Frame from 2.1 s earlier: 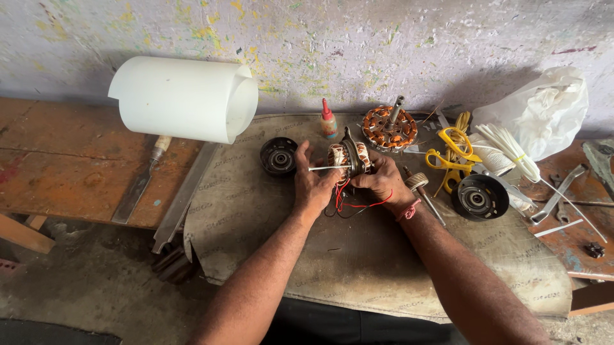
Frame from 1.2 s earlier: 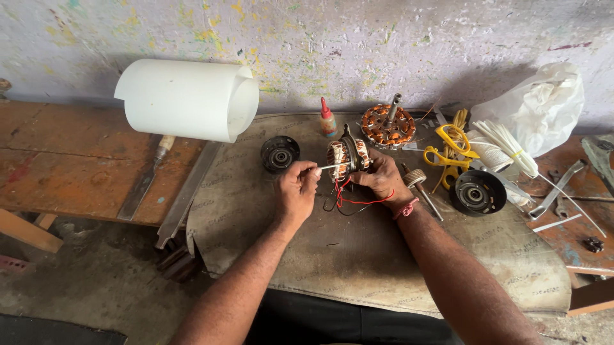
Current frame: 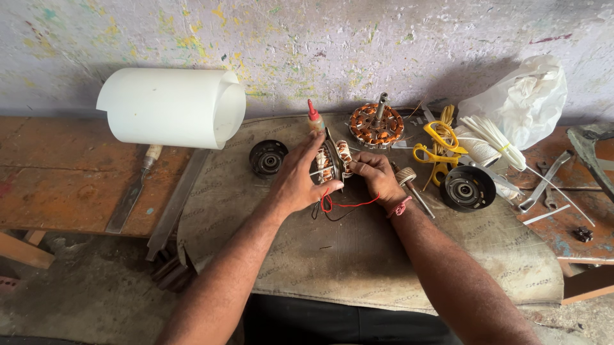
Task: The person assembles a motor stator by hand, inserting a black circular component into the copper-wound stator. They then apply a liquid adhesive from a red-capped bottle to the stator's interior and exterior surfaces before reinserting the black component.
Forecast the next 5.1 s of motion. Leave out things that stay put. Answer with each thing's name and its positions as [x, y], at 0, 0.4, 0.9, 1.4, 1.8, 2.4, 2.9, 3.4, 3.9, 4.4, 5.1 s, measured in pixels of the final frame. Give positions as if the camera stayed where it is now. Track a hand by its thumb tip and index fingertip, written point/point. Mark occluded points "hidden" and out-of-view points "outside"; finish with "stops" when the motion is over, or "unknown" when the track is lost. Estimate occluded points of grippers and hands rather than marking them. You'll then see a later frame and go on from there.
copper-wound stator with red and black leads: [333, 161] [335, 157] [329, 154] [327, 159] [329, 161] [332, 161] [342, 163] [344, 161] [341, 171] [337, 170] [348, 180]
black round motor end cap: [269, 159] [269, 159] [269, 159] [269, 159] [269, 159] [269, 159] [269, 159] [269, 159] [269, 159] [269, 159] [295, 149]
long silver bolt: [323, 170] [333, 165] [346, 158] [361, 149] stops
long silver bolt: hidden hidden hidden hidden [312, 178] [320, 174] [305, 174] [294, 177] [284, 180] [271, 184] [271, 184]
left hand: [338, 185]/[318, 132] [345, 183]/[335, 133] [343, 185]/[332, 136] [332, 185]/[326, 131] [305, 186]/[301, 180] [318, 172]/[315, 180] [286, 182]/[284, 186] [307, 179]/[290, 159] [325, 161]/[316, 151] [329, 150]/[322, 141] [305, 176]/[284, 118]
right hand: [353, 165]/[346, 167] [354, 165]/[344, 165] [352, 165]/[344, 166] [337, 188]/[335, 168] [336, 187]/[335, 170] [337, 188]/[336, 167] [341, 185]/[341, 164] [373, 161]/[356, 149] [361, 158]/[347, 160] [357, 163]/[355, 162] [361, 159]/[367, 157]

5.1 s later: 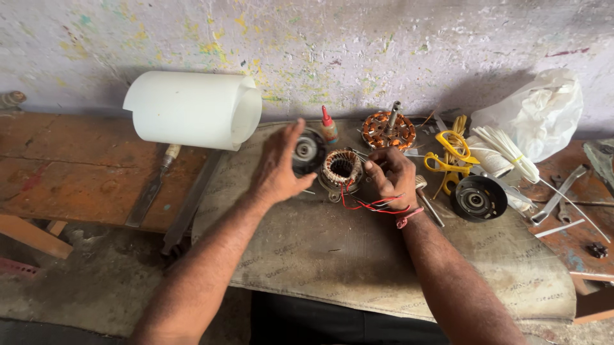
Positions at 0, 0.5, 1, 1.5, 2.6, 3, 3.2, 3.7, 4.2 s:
black round motor end cap: [305, 151] [381, 159] [397, 148] [398, 147] [399, 147] [396, 148] [395, 148] [393, 151] [390, 153]
left hand: [314, 179]/[296, 122] [380, 189]/[386, 126] [330, 189]/[357, 182] [349, 174]/[344, 172] [384, 150]/[389, 154] [383, 155]/[387, 154] [384, 156]/[388, 156] [383, 157]/[385, 160] [381, 161]/[387, 160]
right hand: [369, 164]/[375, 162] [425, 148]/[379, 136] [432, 144]/[398, 130] [437, 148]/[398, 128] [416, 166]/[400, 119] [414, 167]/[400, 124] [413, 168]/[399, 124] [410, 170]/[394, 125] [407, 171]/[391, 128]

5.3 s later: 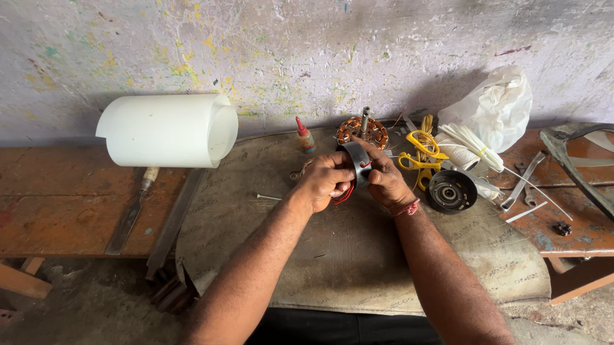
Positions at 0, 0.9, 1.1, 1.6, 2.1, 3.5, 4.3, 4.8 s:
copper-wound stator with red and black leads: [311, 172] [313, 182] [313, 182] [313, 182] [313, 182] [313, 182] [323, 189] [324, 188]
black round motor end cap: [357, 163] [352, 165] [350, 165] [351, 170] [343, 186] [317, 172] [323, 174] [325, 175]
left hand: [354, 173]/[357, 168] [347, 174]/[336, 159] [358, 178]/[353, 161] [354, 185]/[355, 181] [336, 200]/[338, 199] [313, 202]/[295, 159] [321, 198]/[320, 154] [322, 198]/[322, 155]
right hand: [378, 177]/[353, 140] [376, 181]/[350, 146] [375, 185]/[349, 148] [366, 201]/[354, 148] [342, 216]/[345, 164] [339, 183]/[346, 185] [341, 218]/[339, 210] [351, 187]/[353, 180]

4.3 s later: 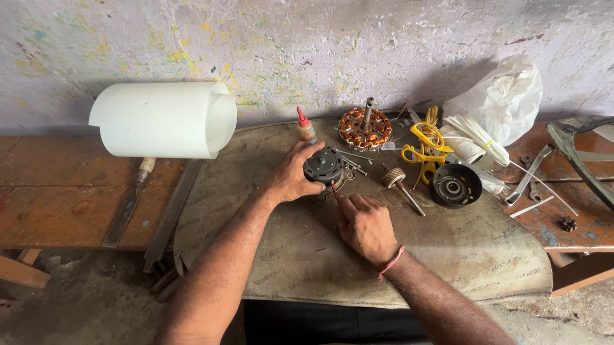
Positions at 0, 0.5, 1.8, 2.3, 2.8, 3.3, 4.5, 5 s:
copper-wound stator with red and black leads: [326, 181] [326, 179] [323, 179] [320, 177] [314, 154] [305, 148] [284, 146] [293, 143]
left hand: [321, 189]/[320, 144] [322, 190]/[323, 146] [327, 194]/[327, 149] [316, 174]/[309, 137] [299, 149]/[298, 154] [304, 145]/[310, 138] [303, 151]/[311, 137] [310, 154]/[315, 135]
right hand: [341, 210]/[340, 202] [352, 179]/[353, 171] [351, 180]/[347, 170] [334, 164]/[336, 171] [334, 169]/[337, 151] [331, 171]/[337, 146] [311, 201]/[325, 145] [313, 190]/[334, 141]

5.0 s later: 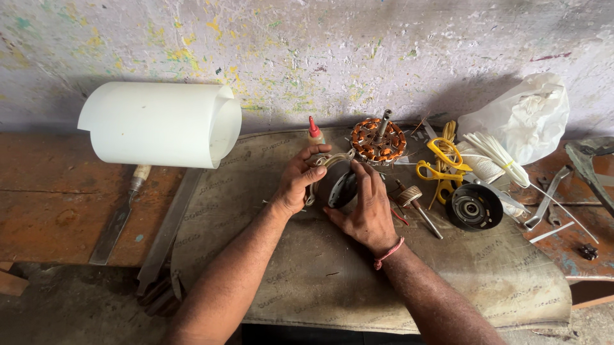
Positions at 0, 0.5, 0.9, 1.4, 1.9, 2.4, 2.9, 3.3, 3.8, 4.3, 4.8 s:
copper-wound stator with red and black leads: [324, 172] [321, 173] [321, 174] [320, 178] [319, 180] [319, 181] [320, 182] [327, 187] [331, 184] stops
black round motor end cap: [342, 189] [339, 188] [337, 187] [333, 192] [333, 192] [333, 191] [329, 179] [332, 174] [332, 169] stops
left hand: [324, 170]/[329, 148] [319, 165]/[327, 151] [320, 166]/[329, 152] [317, 163]/[331, 155] [321, 162]/[335, 162] [319, 161]/[332, 160] [309, 151]/[325, 155] [310, 151]/[317, 149] [338, 192]/[329, 152] [341, 192]/[320, 143] [345, 193]/[324, 143]
right hand: [327, 209]/[355, 160] [329, 211]/[353, 163] [329, 213]/[349, 162] [323, 218]/[350, 169] [321, 219]/[350, 170] [317, 220]/[352, 167] [335, 205]/[351, 167] [350, 195]/[356, 171] [360, 182]/[358, 173] stops

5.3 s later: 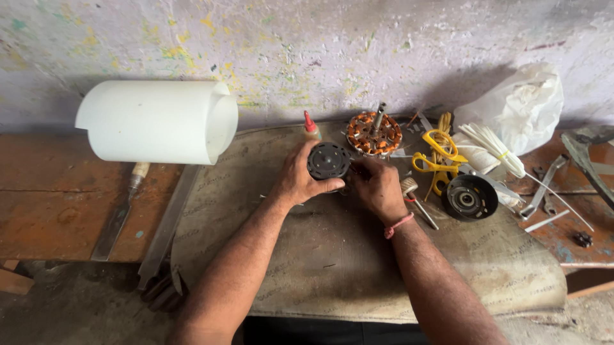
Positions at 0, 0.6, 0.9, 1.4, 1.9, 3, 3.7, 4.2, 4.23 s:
copper-wound stator with red and black leads: [330, 179] [332, 179] [330, 179] [329, 180] [322, 177] [319, 180] stops
black round motor end cap: [328, 161] [331, 161] [328, 160] [327, 161] [327, 164] [334, 181] [331, 182] stops
left hand: [341, 185]/[320, 143] [342, 184]/[322, 146] [342, 183]/[320, 143] [342, 184]/[318, 142] [305, 147]/[300, 153] [311, 151]/[328, 158] [312, 152]/[328, 166] stops
right hand: [351, 174]/[353, 161] [357, 164]/[356, 161] [354, 164]/[352, 156] [360, 164]/[349, 153] [316, 192]/[341, 139] [327, 211]/[335, 154] [316, 209]/[337, 154] stops

